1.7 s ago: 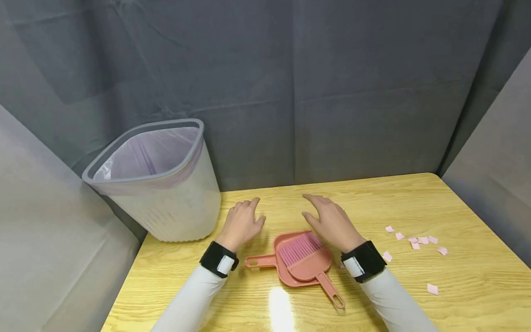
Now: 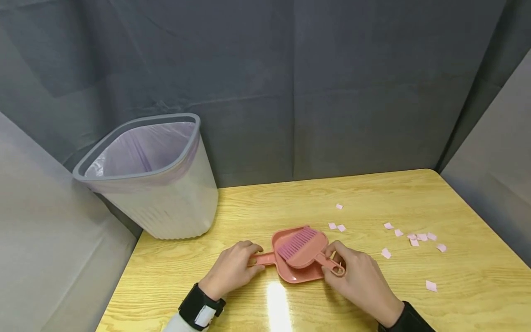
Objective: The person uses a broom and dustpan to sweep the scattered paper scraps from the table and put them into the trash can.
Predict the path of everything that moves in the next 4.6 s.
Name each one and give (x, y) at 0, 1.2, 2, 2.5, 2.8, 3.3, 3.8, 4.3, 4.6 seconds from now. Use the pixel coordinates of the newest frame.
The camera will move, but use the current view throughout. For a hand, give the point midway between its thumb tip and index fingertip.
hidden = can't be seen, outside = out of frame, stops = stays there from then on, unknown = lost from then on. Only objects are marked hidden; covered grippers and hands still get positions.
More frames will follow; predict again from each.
small pink hand broom: (308, 252) (294, 239) (380, 226) (445, 236) (465, 262) (464, 283) (441, 285) (409, 275) (394, 270)
pink paper scrap: (431, 286) (431, 286) (431, 286) (431, 286) (431, 286) (431, 286) (431, 286) (401, 276) (386, 270)
right hand: (326, 262) (297, 230) (380, 222) (446, 231) (461, 247) (454, 267) (423, 266) (397, 259) (381, 255)

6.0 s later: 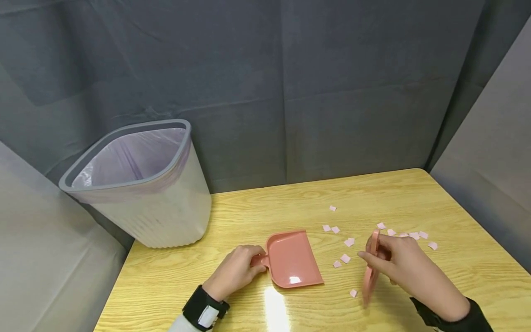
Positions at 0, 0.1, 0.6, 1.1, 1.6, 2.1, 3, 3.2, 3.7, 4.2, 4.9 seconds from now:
small pink hand broom: (372, 267) (368, 272) (355, 267) (348, 246) (370, 234) (372, 237) (340, 245) (337, 247) (361, 243) (342, 248) (323, 249)
pink paper scrap: (337, 264) (337, 264) (337, 264) (337, 264) (337, 264) (337, 264) (327, 263) (323, 265) hidden hidden hidden
right hand: (364, 255) (362, 260) (349, 254) (346, 235) (364, 218) (362, 224) (329, 230) (330, 230) (348, 231) (332, 236) (314, 239)

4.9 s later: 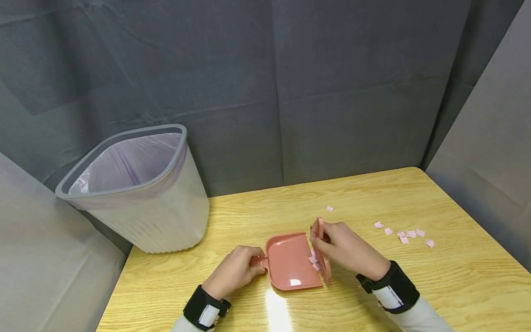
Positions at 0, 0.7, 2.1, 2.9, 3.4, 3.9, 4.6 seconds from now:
small pink hand broom: (321, 249) (331, 240) (324, 247) (308, 253) (333, 240) (333, 240) hidden
right hand: (312, 240) (322, 230) (315, 237) (307, 241) (324, 224) (325, 226) unknown

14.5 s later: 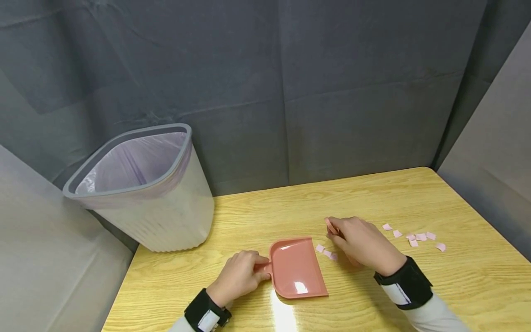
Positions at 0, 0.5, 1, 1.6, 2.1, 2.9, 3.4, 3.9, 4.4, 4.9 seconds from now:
pink dustpan: (295, 268) (296, 268) (295, 268) (295, 269) (292, 265) (290, 265) (289, 263) (285, 266) stops
small pink hand broom: (337, 236) (326, 248) (329, 244) (331, 244) (327, 246) (314, 253) (330, 240) (320, 246) (325, 239) (314, 253)
right hand: (330, 234) (314, 242) (320, 229) (319, 233) (313, 236) (306, 232) (317, 228) (308, 238) (314, 226) (305, 233)

